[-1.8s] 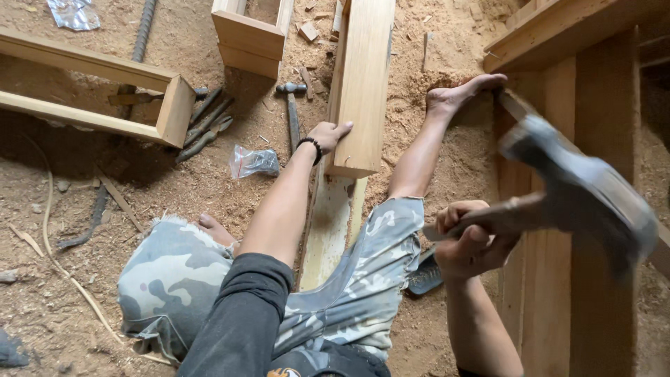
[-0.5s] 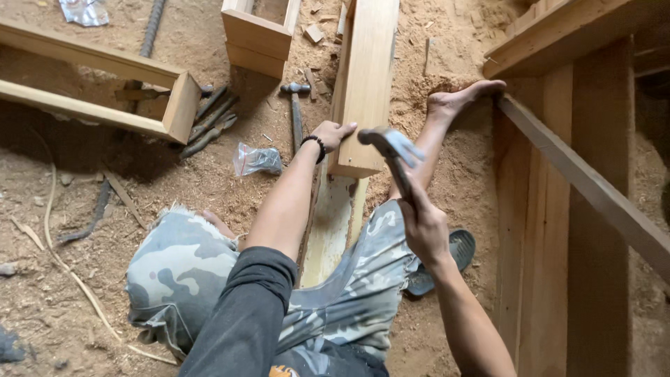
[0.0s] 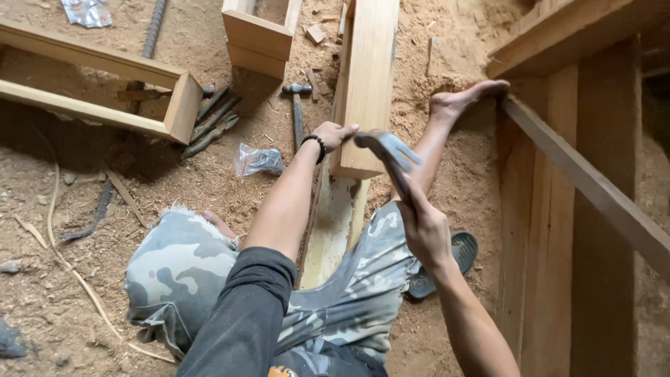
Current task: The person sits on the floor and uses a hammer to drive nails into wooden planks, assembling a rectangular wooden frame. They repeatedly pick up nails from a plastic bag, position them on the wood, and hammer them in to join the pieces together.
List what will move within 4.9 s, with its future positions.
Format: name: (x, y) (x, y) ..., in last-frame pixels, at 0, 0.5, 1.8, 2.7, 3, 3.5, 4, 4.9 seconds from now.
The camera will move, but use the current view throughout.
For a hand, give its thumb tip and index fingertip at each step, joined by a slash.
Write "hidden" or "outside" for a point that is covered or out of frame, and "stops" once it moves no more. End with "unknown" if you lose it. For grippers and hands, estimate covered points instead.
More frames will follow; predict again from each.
claw hammer with dark wooden handle: (398, 178) (398, 186) (396, 235) (423, 203) (443, 181) (404, 200) (393, 202) (401, 215)
rectangular light wooden frame: (367, 86) (369, 87) (370, 92) (391, 87) (391, 87) (391, 87) (378, 77) (462, 41)
left hand: (363, 133)/(352, 144) (365, 134)/(351, 149) (362, 138)/(354, 148) (370, 118)/(384, 114) (421, 184)/(432, 182) (350, 104)/(333, 89) (365, 88)/(358, 90) outside
right hand: (402, 212)/(405, 186) (395, 214)/(401, 193) (389, 246)/(390, 246) (394, 218)/(410, 210) (418, 183)/(440, 177) (384, 213)/(397, 208) (376, 211)/(384, 210) (390, 212)/(396, 214)

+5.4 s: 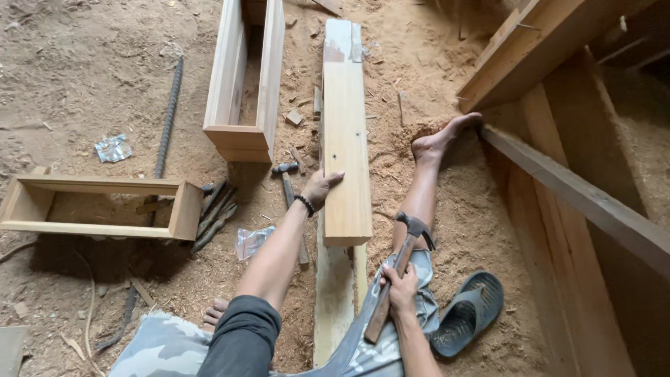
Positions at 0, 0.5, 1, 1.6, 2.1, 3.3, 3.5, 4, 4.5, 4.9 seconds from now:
claw hammer with dark wooden handle: (400, 264) (405, 245) (385, 241) (373, 240) (381, 248) (389, 245) (401, 241) (403, 243) (448, 236) (509, 237)
small steel nail: hidden hidden (337, 222) (345, 220) (351, 218) (358, 222) (359, 223) (360, 221) hidden hidden
left hand: (346, 177)/(346, 176) (359, 209)/(359, 206) (334, 213)/(335, 221) (326, 249)/(329, 252) (355, 223)/(353, 221) (357, 224)/(357, 224) (359, 224)/(359, 224) (360, 225)/(359, 226) (342, 204)/(332, 203) (341, 204)/(330, 203)
right hand: (387, 270)/(395, 269) (381, 262)/(397, 248) (367, 256)/(381, 246) (355, 256)/(370, 240) (366, 271)/(375, 254) (394, 276)/(395, 250) (404, 272)/(406, 239) (404, 275)/(406, 247) (434, 268)/(432, 277) (480, 262)/(524, 247)

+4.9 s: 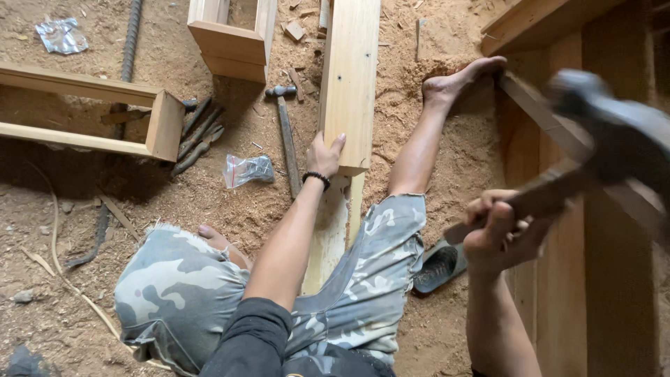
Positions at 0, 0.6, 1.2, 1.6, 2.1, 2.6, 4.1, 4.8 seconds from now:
claw hammer with dark wooden handle: (550, 188) (496, 196) (397, 193) (445, 201) (386, 196) (388, 215) (369, 216) (365, 218)
rectangular light wooden frame: (350, 78) (353, 84) (344, 89) (345, 90) (345, 92) (353, 90) (353, 109) (353, 109)
clear plastic bag of nails: (249, 170) (249, 170) (249, 170) (249, 170) (249, 170) (249, 170) (263, 172) (265, 169)
left hand: (345, 138)/(330, 136) (347, 138)/(337, 143) (337, 144)/(328, 150) (337, 145)/(329, 149) (337, 145)/(327, 150) (353, 122)/(334, 125) (258, 189)/(257, 187) (263, 187)/(260, 183)
right hand: (508, 212)/(565, 200) (442, 206)/(461, 202) (400, 216)/(395, 191) (424, 215)/(424, 219) (391, 222)/(392, 197) (384, 236)/(391, 218) (363, 232)/(367, 217) (359, 231)/(365, 217)

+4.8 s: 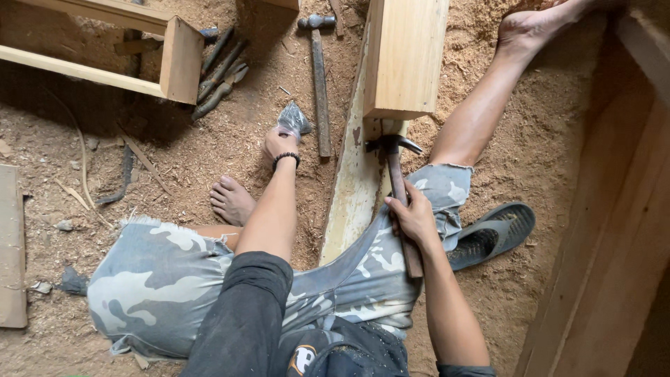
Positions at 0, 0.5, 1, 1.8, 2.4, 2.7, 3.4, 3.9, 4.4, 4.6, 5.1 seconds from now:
left hand: (289, 143)/(286, 137) (286, 147)/(290, 148) (298, 160)/(299, 164) (310, 159)/(306, 159) (317, 157)/(306, 159) (310, 157)/(307, 155) (318, 161)/(308, 152) (305, 151)/(306, 154) (311, 160)/(308, 162) (298, 156)/(294, 167) (287, 140)/(276, 135)

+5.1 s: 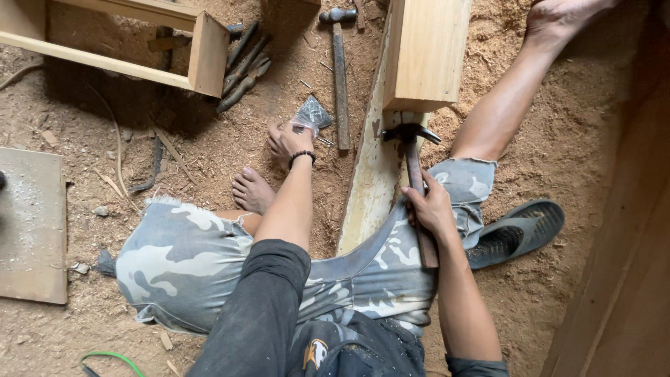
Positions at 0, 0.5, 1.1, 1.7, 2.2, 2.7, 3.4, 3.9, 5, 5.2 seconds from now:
claw hammer with dark wooden handle: (416, 180) (417, 179) (415, 181) (416, 181) (416, 182) (414, 185) (413, 186) (418, 178) (455, 106) (456, 107)
rectangular light wooden frame: (427, 48) (427, 48) (427, 48) (427, 48) (427, 48) (427, 48) (427, 48) (457, 4) outside outside
small steel nail: hidden hidden hidden hidden hidden hidden (413, 84) (429, 65) (407, 89) (406, 91)
left hand: (307, 132)/(297, 127) (310, 131)/(306, 127) (300, 150)/(301, 151) (300, 143)/(298, 144) (328, 149)/(327, 147) (346, 135)/(343, 131) (415, 97)/(416, 95) (433, 81)/(432, 77) (407, 93)/(409, 84) (405, 93)/(407, 88)
right hand: (410, 192)/(421, 176) (410, 192)/(420, 177) (408, 193)/(417, 176) (408, 193)/(418, 177) (408, 192)/(419, 176) (405, 194)/(417, 176) (402, 204)/(410, 186) (404, 186)/(410, 166) (447, 122)/(457, 95) (447, 122)/(457, 97)

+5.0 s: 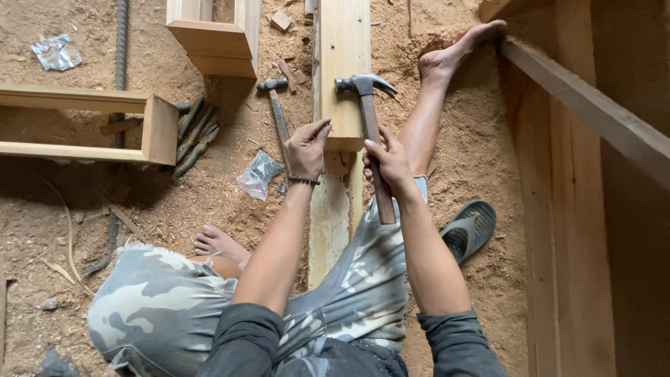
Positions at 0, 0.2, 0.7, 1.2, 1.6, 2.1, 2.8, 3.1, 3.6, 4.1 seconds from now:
claw hammer with dark wooden handle: (372, 134) (373, 135) (372, 133) (365, 144) (371, 148) (372, 144) (416, 121) (374, 153) (370, 159) (367, 158)
small steel nail: (330, 127) (330, 129) (331, 124) (333, 125) (334, 127) (336, 128) (339, 137) hidden hidden hidden
left hand: (331, 130)/(330, 122) (330, 131)/(330, 126) (333, 128)/(333, 127) (337, 133)/(338, 131) (337, 132)/(338, 132) (338, 132)/(338, 132) (312, 105)/(342, 116) (308, 103)/(344, 114) stops
right hand: (369, 147)/(371, 126) (369, 147)/(372, 128) (368, 149)/(370, 130) (374, 183)/(373, 146) (385, 186)/(378, 151) (389, 184)/(383, 150) (427, 171)/(429, 131) (390, 186)/(385, 158) (379, 192)/(374, 163) (380, 190)/(375, 162)

